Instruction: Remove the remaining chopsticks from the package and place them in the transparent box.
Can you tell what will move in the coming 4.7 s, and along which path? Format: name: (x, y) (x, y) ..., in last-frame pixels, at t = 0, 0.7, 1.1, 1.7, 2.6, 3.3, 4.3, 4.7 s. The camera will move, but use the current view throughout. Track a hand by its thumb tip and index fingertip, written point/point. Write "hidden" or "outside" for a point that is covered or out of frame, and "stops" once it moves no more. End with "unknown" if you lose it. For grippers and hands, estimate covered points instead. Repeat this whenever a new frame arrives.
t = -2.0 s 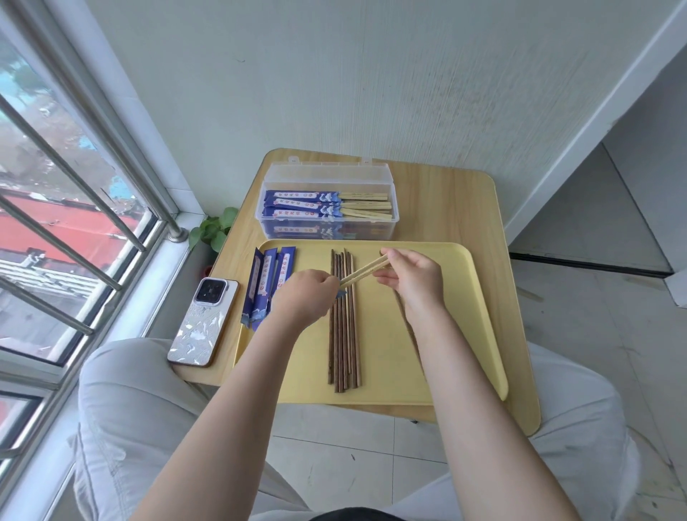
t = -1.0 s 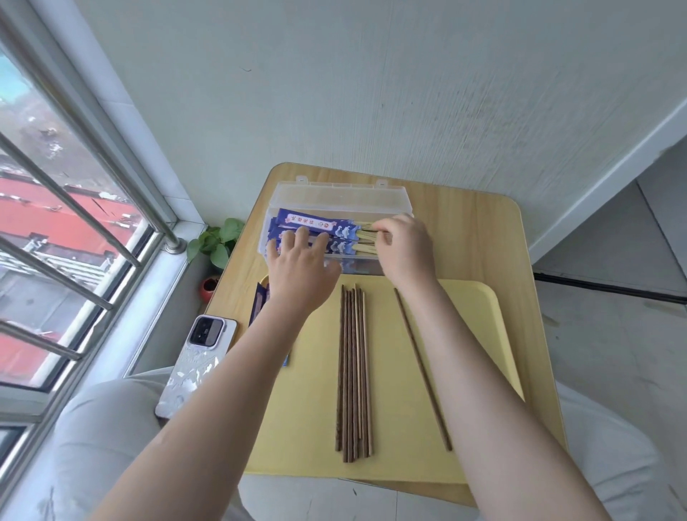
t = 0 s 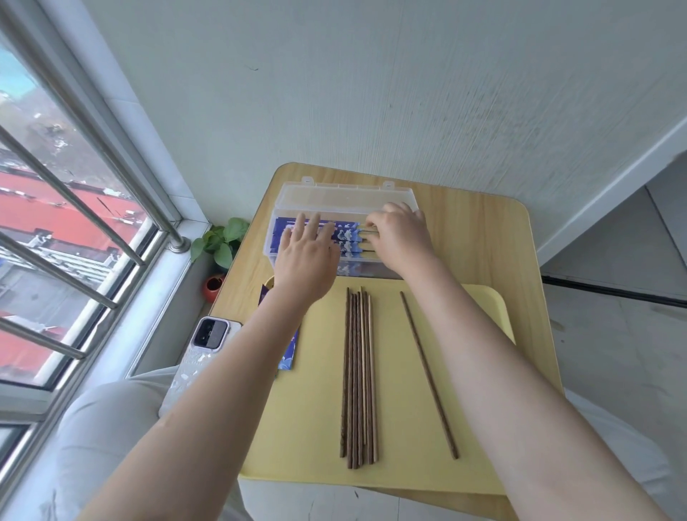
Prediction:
blue paper chopstick sleeve: (261, 308) (261, 308) (291, 298) (289, 314) (359, 320) (334, 376) (327, 377) (325, 349)
light bamboo chopstick: hidden hidden hidden (370, 381) (370, 381) (375, 378) (395, 368) (419, 336)
left hand: (334, 240)/(329, 218) (300, 315)/(284, 283) (306, 349)/(300, 337) (280, 356)/(284, 330) (332, 357)/(322, 351) (345, 373)/(347, 384) (342, 376)/(335, 390) (352, 379)/(330, 399)
right hand: (372, 228)/(370, 222) (342, 305)/(339, 296) (342, 361)/(376, 347) (365, 370)/(375, 355) (410, 350)/(404, 355) (377, 388)/(384, 384) (394, 380)/(378, 369) (411, 338)/(404, 338)

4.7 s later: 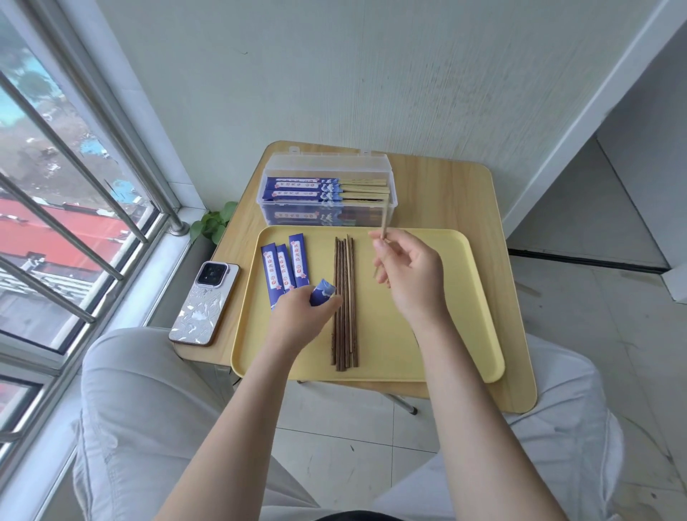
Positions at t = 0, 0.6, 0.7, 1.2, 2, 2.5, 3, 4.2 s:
blue paper chopstick sleeve: (316, 301) (312, 328) (315, 336) (324, 334) (316, 329) (317, 335) (316, 337) (313, 329)
light bamboo chopstick: (383, 234) (427, 243) (428, 244) (361, 281) (332, 292) (332, 296) (331, 298) (328, 303)
light bamboo chopstick: hidden hidden hidden hidden hidden (348, 297) (358, 297) (409, 249)
left hand: (335, 296)/(317, 312) (344, 285)/(347, 312) (338, 274)/(346, 321) (344, 275)/(339, 318) (322, 289)/(321, 299) (322, 289)/(320, 302) (323, 290)/(318, 306) (321, 296)/(327, 299)
right hand: (379, 241)/(371, 237) (440, 236)/(422, 237) (440, 237)/(423, 237) (366, 269)/(357, 278) (372, 285)/(371, 273) (357, 305)/(362, 309) (357, 302)/(366, 304) (419, 242)/(406, 240)

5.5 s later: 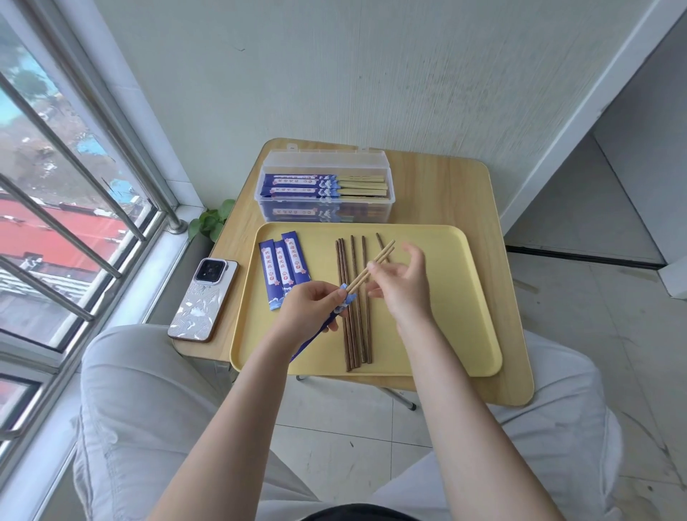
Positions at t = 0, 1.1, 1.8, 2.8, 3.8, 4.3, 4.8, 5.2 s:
blue paper chopstick sleeve: (321, 325) (304, 177) (300, 175) (300, 175) (300, 175) hidden hidden hidden
light bamboo chopstick: (343, 293) (336, 172) (333, 170) hidden hidden hidden hidden hidden
light bamboo chopstick: (349, 287) (336, 174) (333, 172) hidden hidden hidden hidden hidden
blue paper chopstick sleeve: (295, 260) (295, 260) (295, 260) (317, 236) (324, 281) (310, 279) (313, 301) (306, 302)
dark wooden chopstick: (367, 301) (367, 301) (367, 301) (367, 301) (367, 301) (368, 297) (376, 225) (417, 207)
left hand: (343, 289)/(346, 301) (323, 191)/(310, 165) (320, 179)/(306, 158) (296, 252)/(294, 240) (329, 265)/(332, 282) (331, 262)/(332, 268) (322, 264)/(336, 277) (322, 262)/(332, 295)
right hand: (373, 263)/(397, 244) (395, 173)/(394, 173) (380, 190)/(367, 184) (330, 272)/(337, 270) (365, 257)/(367, 263) (366, 287)/(371, 291) (370, 239)/(364, 231) (410, 207)/(396, 219)

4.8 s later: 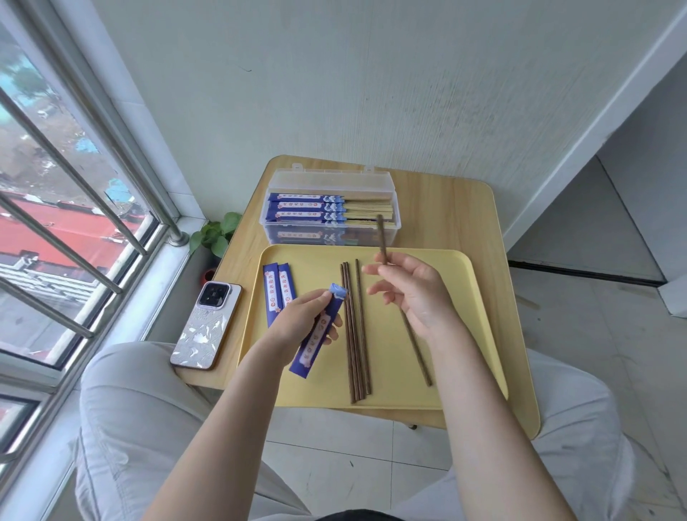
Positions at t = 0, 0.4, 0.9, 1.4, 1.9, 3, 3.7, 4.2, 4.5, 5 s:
blue paper chopstick sleeve: (319, 331) (312, 332) (319, 336) (318, 340) (318, 341) (307, 342) (307, 339) (316, 338) stops
dark wooden chopstick: (384, 258) (426, 241) (427, 251) (424, 254) (348, 299) (323, 307) (323, 302) (340, 309) (342, 310) (344, 302)
dark wooden chopstick: (364, 327) (364, 327) (364, 327) (364, 327) (364, 327) (366, 327) (388, 243) (412, 254) (399, 259) (348, 291)
left hand: (328, 293)/(341, 305) (328, 291)/(338, 325) (342, 298)/(341, 312) (343, 297)/(344, 318) (335, 306)/(345, 325) (320, 305)/(328, 313) (318, 304)/(328, 311) (323, 309)/(337, 327) (330, 308)/(341, 328) (331, 300)/(345, 320)
right hand: (378, 271)/(372, 263) (419, 240)/(404, 253) (424, 247)/(410, 261) (422, 251)/(407, 264) (375, 274)/(403, 253) (365, 316)/(374, 314) (383, 257)/(379, 255) (409, 255)/(401, 257) (394, 261)/(393, 257) (343, 287)/(370, 262)

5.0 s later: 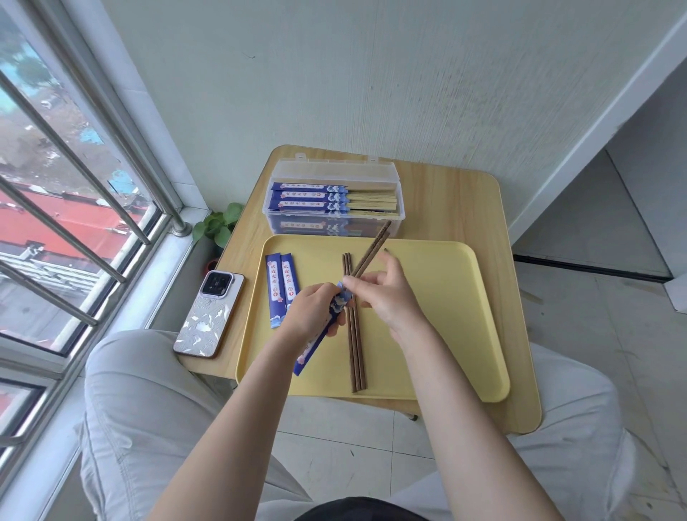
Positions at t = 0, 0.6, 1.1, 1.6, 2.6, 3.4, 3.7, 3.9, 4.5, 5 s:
blue paper chopstick sleeve: (322, 329) (322, 288) (314, 192) (311, 203) (309, 205) hidden hidden hidden hidden hidden
dark wooden chopstick: (346, 292) (344, 270) (349, 194) (339, 205) (339, 205) hidden hidden hidden hidden hidden
dark wooden chopstick: (350, 281) (344, 268) (349, 189) (339, 202) (339, 203) hidden hidden hidden hidden hidden
blue paper chopstick sleeve: (289, 280) (289, 280) (289, 280) (289, 280) (289, 280) (289, 280) (283, 268) (293, 279) (317, 261) (337, 278)
dark wooden chopstick: hidden hidden hidden hidden hidden (351, 322) (353, 324) (352, 322) (360, 258) (371, 265)
left hand: (333, 290)/(346, 310) (335, 265)/(342, 285) (335, 212)/(322, 177) (337, 215)/(314, 187) (341, 226)/(320, 189) (305, 280)/(289, 266) (293, 293)/(287, 274) (292, 283)/(294, 260) (316, 268)/(307, 258) (356, 286)/(353, 277)
right hand: (345, 277)/(373, 253) (409, 237)/(402, 231) (415, 195)/(414, 193) (393, 207)/(384, 197) (385, 223)/(392, 198) (341, 296)/(358, 294) (350, 298)/(363, 300) (355, 297)/(364, 299) (354, 267)/(353, 280) (364, 270)/(365, 284)

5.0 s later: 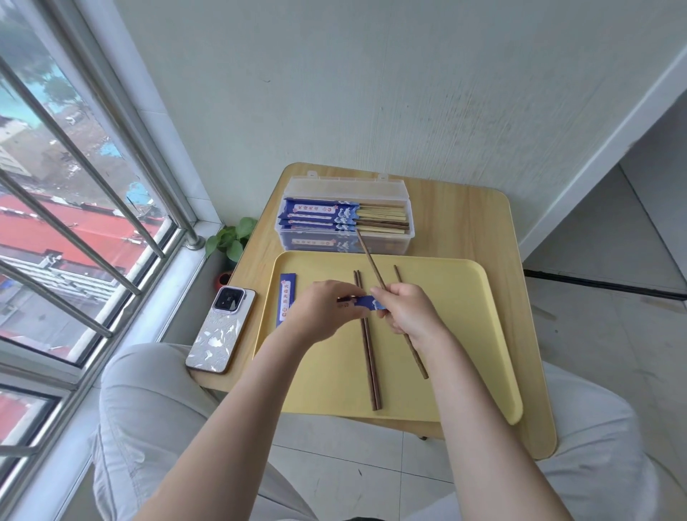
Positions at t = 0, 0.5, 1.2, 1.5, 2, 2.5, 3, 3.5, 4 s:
blue paper chopstick sleeve: (349, 301) (320, 331) (332, 329) (328, 330) (320, 342) (319, 346) (319, 350) (319, 354) (327, 351)
dark wooden chopstick: (381, 284) (393, 246) (366, 284) (349, 302) (334, 308) (336, 310) (334, 306) (339, 312) (348, 307)
dark wooden chopstick: (370, 342) (370, 342) (370, 342) (370, 342) (370, 342) (369, 343) (377, 307) (414, 254) (388, 248)
left hand: (366, 304)/(363, 295) (326, 299)/(342, 320) (332, 296)/(346, 318) (328, 302)/(341, 321) (329, 307)/(337, 314) (331, 311)/(339, 317) (326, 307)/(336, 306) (332, 296)/(345, 320) (344, 295)/(354, 322)
right hand: (375, 288)/(375, 302) (386, 261)/(382, 257) (360, 284)/(359, 300) (388, 266)/(413, 235) (366, 321)/(374, 319) (368, 323)/(376, 323) (385, 292)/(371, 278) (408, 254)/(396, 265) (370, 270)/(389, 235)

